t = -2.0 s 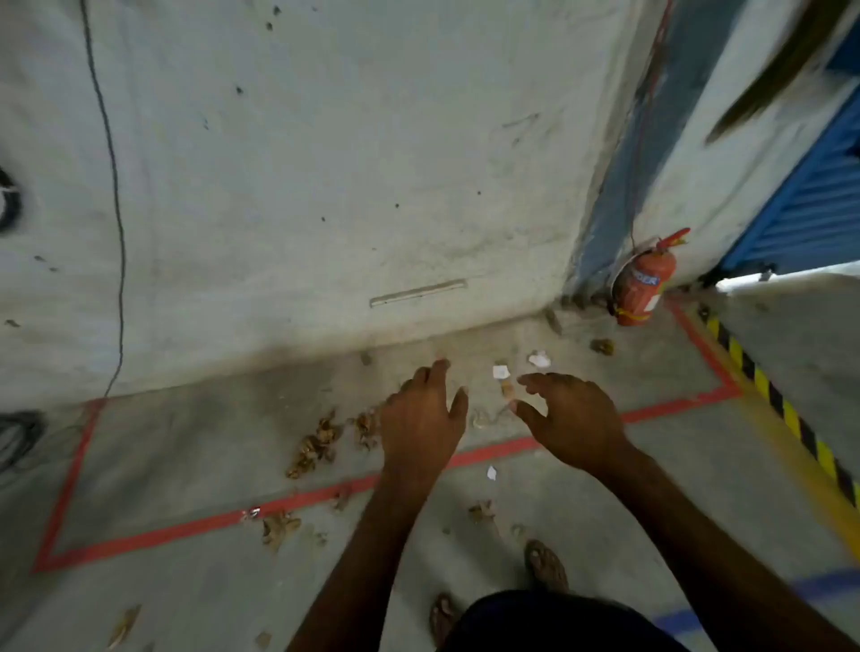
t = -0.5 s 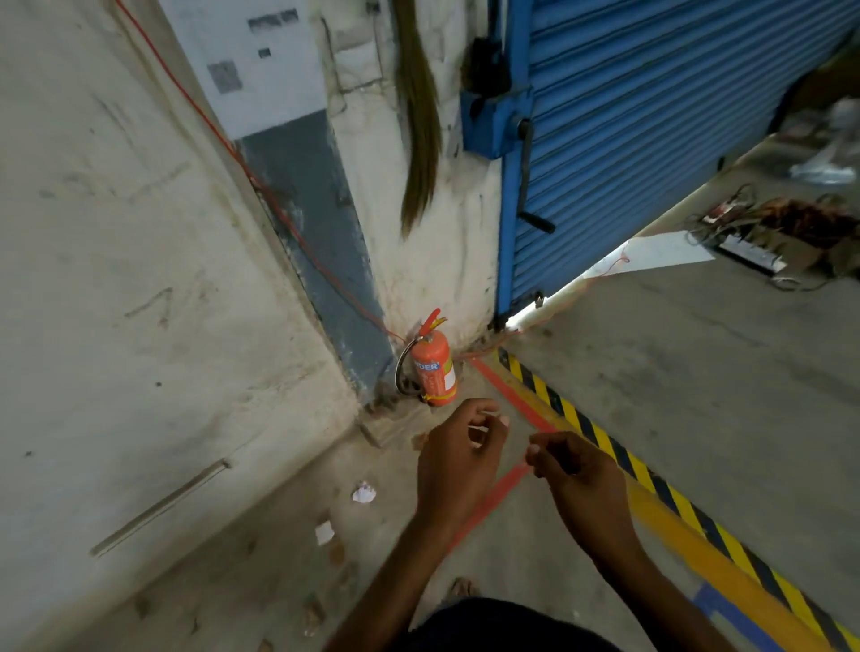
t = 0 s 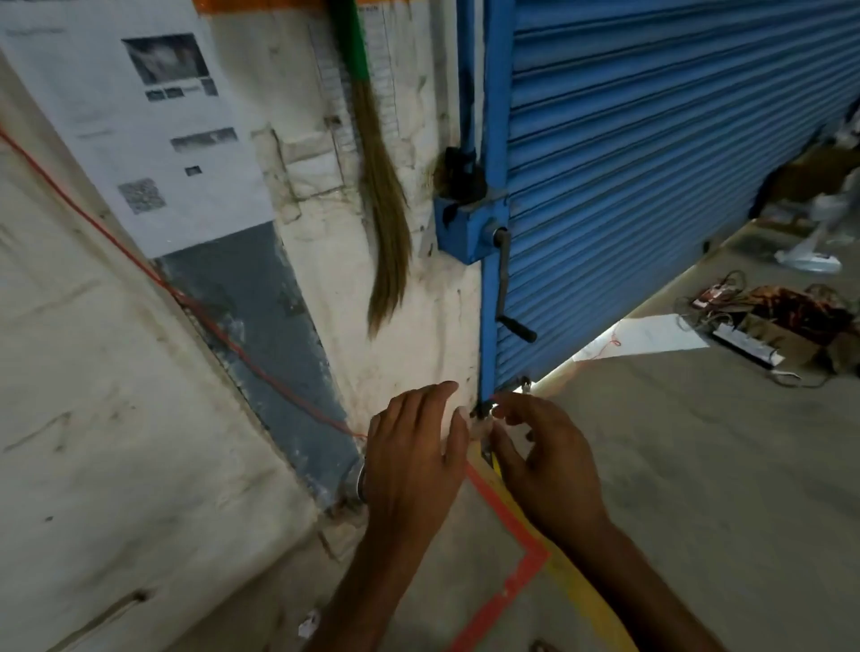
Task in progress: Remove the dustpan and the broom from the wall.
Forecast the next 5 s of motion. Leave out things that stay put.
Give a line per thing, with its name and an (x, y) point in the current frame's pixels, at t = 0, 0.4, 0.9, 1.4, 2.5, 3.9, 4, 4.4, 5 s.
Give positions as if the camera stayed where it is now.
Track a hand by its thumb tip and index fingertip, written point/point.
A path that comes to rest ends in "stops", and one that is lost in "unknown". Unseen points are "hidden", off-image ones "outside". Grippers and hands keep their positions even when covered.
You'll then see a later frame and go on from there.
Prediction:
red plastic dustpan: hidden outside outside outside outside (357, 103) (356, 132) (375, 162) (343, 146)
left hand: (456, 416)/(448, 390) (416, 257)/(393, 220) outside outside outside outside outside outside outside
right hand: (492, 425)/(491, 400) (461, 255)/(461, 210) outside outside outside outside outside outside (338, 1)/outside

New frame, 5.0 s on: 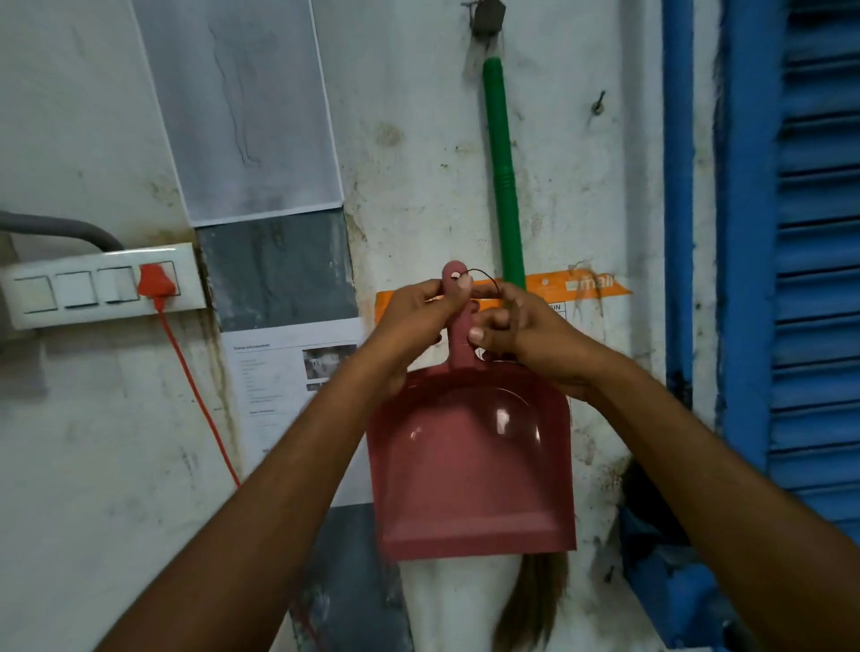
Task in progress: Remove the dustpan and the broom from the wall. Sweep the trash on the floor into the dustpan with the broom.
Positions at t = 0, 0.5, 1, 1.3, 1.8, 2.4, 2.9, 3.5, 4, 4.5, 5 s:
red plastic dustpan: (470, 450) (443, 426) (440, 354) (452, 346) (429, 350) (369, 454) outside hidden hidden hidden hidden
grass broom with green handle: (512, 269) (512, 269) (531, 348) (533, 345) (546, 335) (472, 460) outside outside hidden hidden hidden
left hand: (471, 269)/(479, 295) (447, 192)/(448, 236) (451, 159)/(448, 176) (455, 148)/(452, 167) (431, 158)/(428, 176) (438, 235)/(435, 249) (391, 469)/(389, 465) outside unknown
right hand: (467, 337)/(464, 299) (505, 202)/(511, 183) (470, 80)/(505, 68) (484, 46)/(498, 45) outside (430, 104)/(407, 173) (379, 442)/(364, 484) outside unknown

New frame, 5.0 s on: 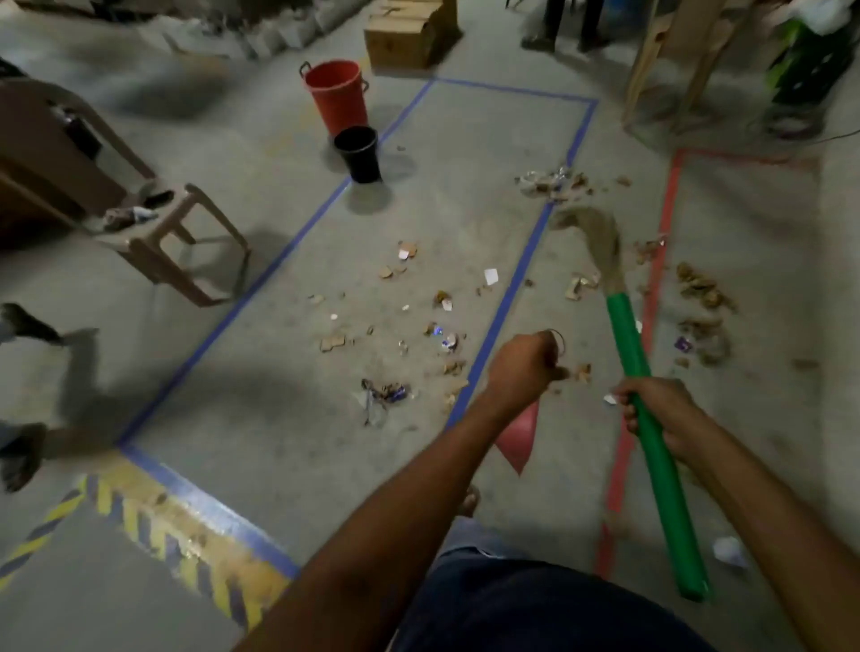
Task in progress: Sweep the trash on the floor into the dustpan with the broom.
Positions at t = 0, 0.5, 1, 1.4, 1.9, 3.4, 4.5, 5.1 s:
red plastic dustpan: (519, 433) (458, 515) (478, 527) (611, 603) outside (692, 644) (626, 544) (684, 535)
grass broom with green handle: (623, 323) (517, 411) (556, 484) (719, 628) outside outside (717, 574) (750, 561)
crumpled white paper ball: (730, 551) (730, 551) (730, 551) (730, 551) (730, 551) (730, 551) (730, 551) (699, 477)
left hand: (564, 379)/(546, 367) (450, 496)/(445, 486) (488, 505)/(486, 509) (607, 591)/(593, 567) outside outside/(655, 651) (620, 548)/(607, 565) (677, 550)/(662, 566)
right hand: (616, 396)/(620, 394) (528, 472)/(535, 475) (555, 541)/(556, 541) outside outside outside outside (756, 645)/(752, 634)

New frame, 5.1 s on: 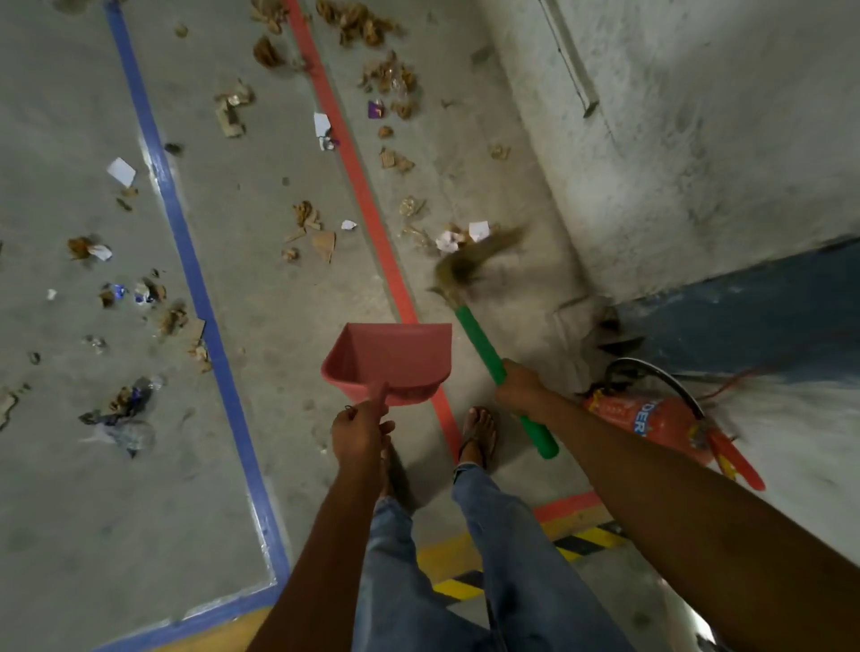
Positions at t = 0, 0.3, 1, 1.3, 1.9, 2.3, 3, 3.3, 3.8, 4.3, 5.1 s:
red plastic dustpan: (388, 360) (388, 354) (336, 337) (289, 319) (356, 245) (376, 230) (397, 156) (393, 123) (373, 120) (298, 183) (287, 97)
grass broom with green handle: (469, 320) (442, 281) (451, 298) (318, 221) (527, 177) (447, 156) (472, 111) (506, 46) (418, 66) (403, 146) outside
crumpled white paper ball: (449, 241) (329, 146) (218, 2) stops
left hand: (384, 386)/(388, 406) (390, 375)/(394, 388) (338, 358)/(344, 371) (296, 340)/(305, 352) (363, 269)/(362, 282) (391, 243)/(391, 261) (410, 170)/(406, 189) (405, 139)/(402, 161) (389, 139)/(386, 163) (319, 196)/(323, 214) (308, 114)/(313, 138)
right hand: (498, 392)/(497, 379) (514, 390)/(510, 370) (472, 360)/(477, 351) (385, 314)/(374, 291) (555, 251)/(560, 241) (527, 224)/(512, 192) (528, 181)/(518, 167) (543, 149)/(546, 126) (497, 134)/(481, 115) (442, 199)/(443, 198) (474, 100)/(455, 56)

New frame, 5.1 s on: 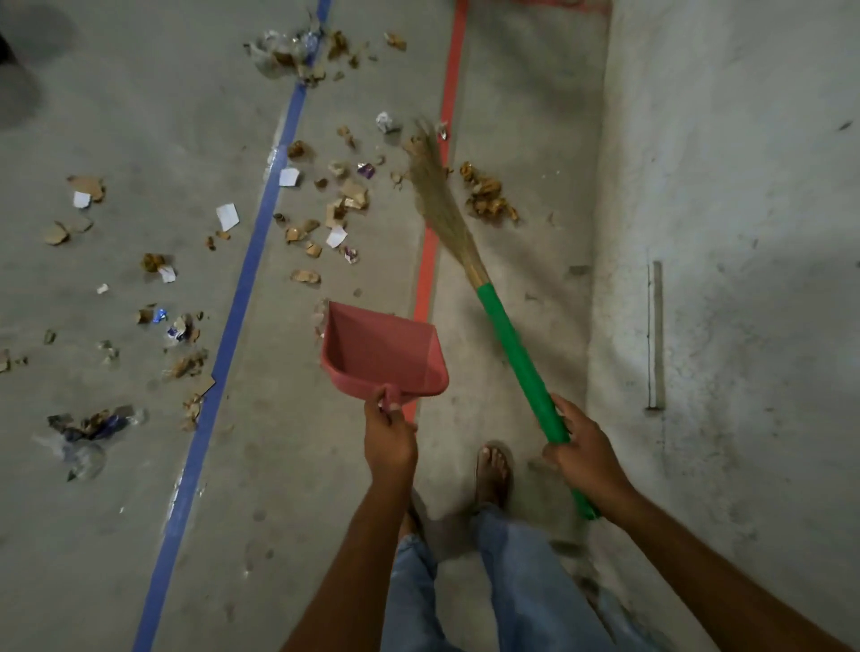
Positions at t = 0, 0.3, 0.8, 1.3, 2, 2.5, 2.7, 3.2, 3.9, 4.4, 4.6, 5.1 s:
red plastic dustpan: (383, 352) (467, 304) (473, 241) (493, 235) (478, 237) (320, 366) (262, 475) (240, 561) outside outside outside outside
grass broom with green handle: (490, 300) (610, 295) (550, 254) (568, 214) (527, 206) (416, 305) (380, 430) (360, 311) (282, 584) (250, 483) (204, 611) (154, 560)
left hand: (392, 387)/(387, 388) (472, 328)/(467, 330) (486, 269)/(474, 277) (509, 260)/(495, 267) (492, 264)/(478, 270) (363, 410)/(346, 404) (315, 505)/(298, 498) (285, 583)/(277, 576) outside outside outside outside
right hand: (546, 453)/(549, 394) (609, 368)/(620, 358) (556, 325)/(565, 304) (614, 335)/(620, 294) (576, 305)/(568, 277) (531, 367)/(547, 374) (496, 437)/(508, 430) (447, 365)/(472, 376) (359, 533)/(380, 518) (378, 468)/(414, 468) (341, 557)/(366, 542) (253, 586)/(279, 585)

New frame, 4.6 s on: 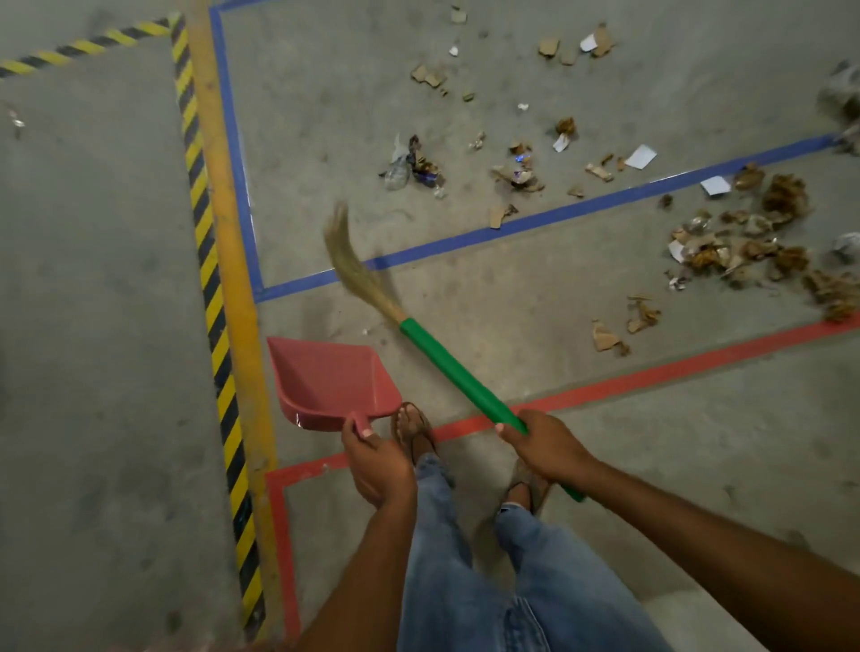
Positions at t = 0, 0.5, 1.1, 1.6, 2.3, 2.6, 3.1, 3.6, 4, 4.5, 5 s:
red plastic dustpan: (332, 384) (257, 304) (187, 275) (211, 189) (205, 89) (130, 50) outside outside outside outside outside
grass broom with green handle: (418, 333) (419, 275) (270, 243) (291, 145) (307, 76) (202, 78) outside (334, 37) outside outside outside
left hand: (364, 429)/(354, 415) (266, 350)/(263, 340) (206, 316)/(203, 306) (220, 231)/(221, 223) (209, 126)/(208, 122) (154, 89)/(151, 87) (130, 34)/(131, 35) outside outside outside outside
right hand: (497, 423)/(516, 439) (433, 358)/(439, 377) (301, 279)/(305, 291) (298, 235)/(295, 250) (314, 147)/(318, 176) (245, 119)/(260, 135) (193, 48)/(190, 62) (308, 73)/(311, 97) outside outside outside

